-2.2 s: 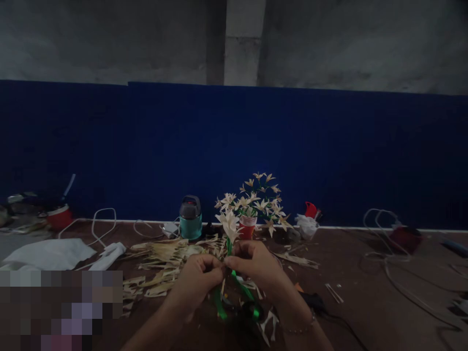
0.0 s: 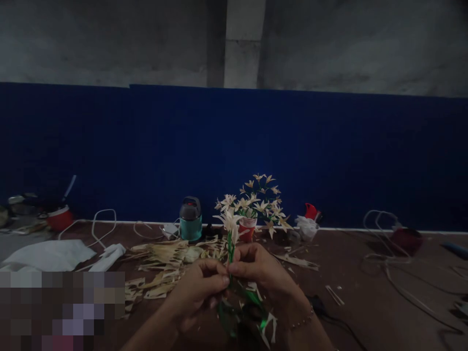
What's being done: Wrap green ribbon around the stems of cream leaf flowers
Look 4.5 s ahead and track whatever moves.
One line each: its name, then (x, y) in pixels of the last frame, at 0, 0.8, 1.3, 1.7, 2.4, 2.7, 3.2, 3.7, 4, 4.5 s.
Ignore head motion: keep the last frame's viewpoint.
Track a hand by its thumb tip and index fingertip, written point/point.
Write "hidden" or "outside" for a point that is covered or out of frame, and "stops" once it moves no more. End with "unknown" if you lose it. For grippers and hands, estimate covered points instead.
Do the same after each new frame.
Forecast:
right hand: (230, 269)/(237, 272) (226, 261)/(232, 266) (226, 260)/(234, 266) (226, 258)/(238, 263) (225, 261)/(233, 264) (229, 260)/(237, 269) (230, 263)/(239, 270) (227, 260)/(235, 267) (227, 262)/(235, 266) (228, 254)/(232, 269)

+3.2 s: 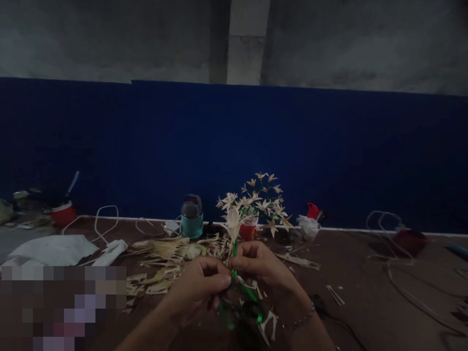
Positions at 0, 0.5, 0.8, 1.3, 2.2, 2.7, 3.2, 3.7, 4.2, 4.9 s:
cream leaf flower with green-wrapped stem: (234, 240) (231, 237) (230, 237) (227, 235) (234, 237) (231, 233) (229, 232) (229, 234) (230, 236) (214, 225)
shiny green ribbon: (241, 292) (240, 289) (241, 288) (242, 291) (239, 296) (238, 285) (240, 285) (242, 288) (241, 288) (225, 300)
left hand: (234, 276)/(225, 285) (231, 271)/(227, 282) (228, 272)/(223, 282) (232, 271)/(222, 276) (233, 277)/(226, 287) (228, 262)/(224, 275) (227, 262)/(219, 274) (227, 265)/(221, 275) (224, 269)/(222, 277) (215, 248)/(211, 261)
right hand: (231, 261)/(240, 268) (228, 258)/(236, 265) (228, 260)/(236, 264) (229, 252)/(233, 267) (234, 261)/(236, 274) (225, 251)/(237, 260) (225, 252)/(234, 260) (226, 252)/(232, 260) (227, 252)/(231, 260) (236, 247)/(234, 252)

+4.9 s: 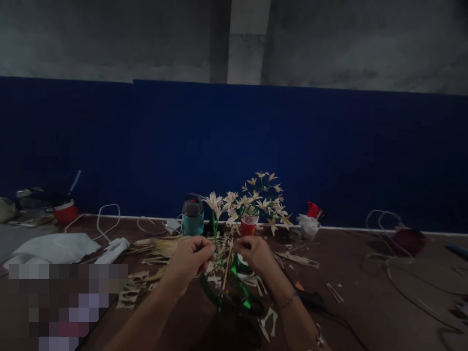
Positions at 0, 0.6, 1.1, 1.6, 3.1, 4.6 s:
cream leaf flower with green-wrapped stem: (215, 223) (214, 221) (211, 219) (215, 221) (229, 237) (234, 242)
cream leaf flower on thin stick: (230, 253) (227, 256) (227, 253) (229, 237) (229, 245) (230, 250)
shiny green ribbon: (227, 296) (209, 295) (210, 295) (224, 292) (238, 288) (238, 289)
left hand: (217, 246)/(212, 258) (215, 246)/(212, 254) (214, 242)/(209, 253) (217, 246)/(212, 254) (230, 272)/(224, 271) (229, 280)/(224, 280)
right hand: (236, 245)/(235, 250) (224, 268)/(224, 270) (218, 261)/(219, 262) (229, 246)/(232, 244) (229, 270)/(230, 259) (233, 270)/(231, 273)

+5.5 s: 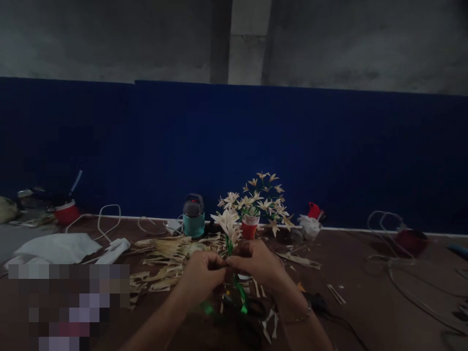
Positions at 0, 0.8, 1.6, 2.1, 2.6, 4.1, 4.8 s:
cream leaf flower with green-wrapped stem: (229, 239) (235, 238) stops
left hand: (233, 269)/(226, 277) (234, 284)/(226, 288) (238, 270)/(224, 273) (239, 274)/(225, 273) (237, 277)/(227, 273) (230, 267)/(226, 277) (237, 268)/(227, 276)
right hand: (228, 261)/(238, 265) (236, 268)/(234, 274) (230, 260)/(232, 259) (230, 263)/(231, 262) (233, 260)/(229, 258) (233, 254)/(235, 261) (233, 261)/(229, 261)

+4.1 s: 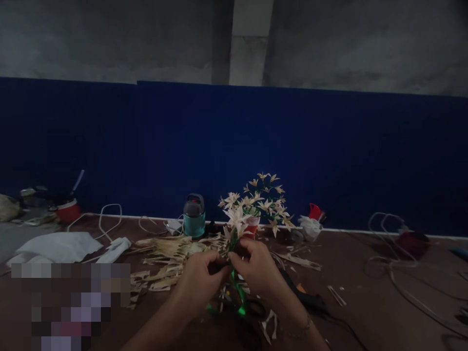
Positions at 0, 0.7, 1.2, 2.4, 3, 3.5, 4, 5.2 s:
cream leaf flower on thin stick: (230, 246) (231, 247) (232, 245) (232, 245) (233, 244) (239, 243) (233, 244) (231, 241)
left hand: (230, 267)/(226, 277) (237, 268)/(227, 276) (233, 269)/(228, 274) (227, 270)/(227, 280) (228, 272)/(224, 281) (235, 278)/(228, 286) (230, 275)/(227, 278) (231, 264)/(224, 280)
right hand: (233, 254)/(235, 261) (233, 261)/(229, 261) (233, 256)/(231, 258) (232, 254)/(229, 257) (231, 258)/(231, 258) (237, 269)/(238, 268) (230, 263)/(236, 266) (230, 257)/(230, 262)

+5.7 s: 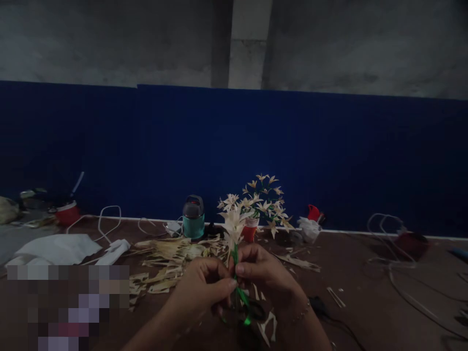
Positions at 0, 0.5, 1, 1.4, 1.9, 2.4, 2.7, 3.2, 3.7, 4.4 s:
cream leaf flower with green-wrapped stem: (235, 240) (235, 237) (230, 234) (229, 232) (237, 237) (229, 233) (229, 234) (230, 234) (234, 238) (228, 238)
cream leaf flower on thin stick: (234, 247) (234, 244) (228, 241) (227, 238) (234, 247) (231, 239) (231, 239) (231, 239) (235, 243) (226, 243)
left hand: (240, 281)/(226, 288) (236, 284)/(225, 286) (227, 270)/(221, 280) (229, 268)/(220, 275) (232, 275)/(222, 280) (227, 264)/(219, 277) (229, 267)/(222, 276) (229, 272)/(221, 275) (233, 282)/(224, 284) (229, 275)/(223, 278)
right hand: (237, 270)/(234, 274) (235, 270)/(238, 275) (225, 258)/(234, 265) (228, 256)/(236, 263) (232, 264)/(235, 268) (224, 256)/(232, 261) (224, 256)/(230, 262) (225, 258)/(234, 263) (235, 270)/(236, 281) (223, 264)/(238, 272)

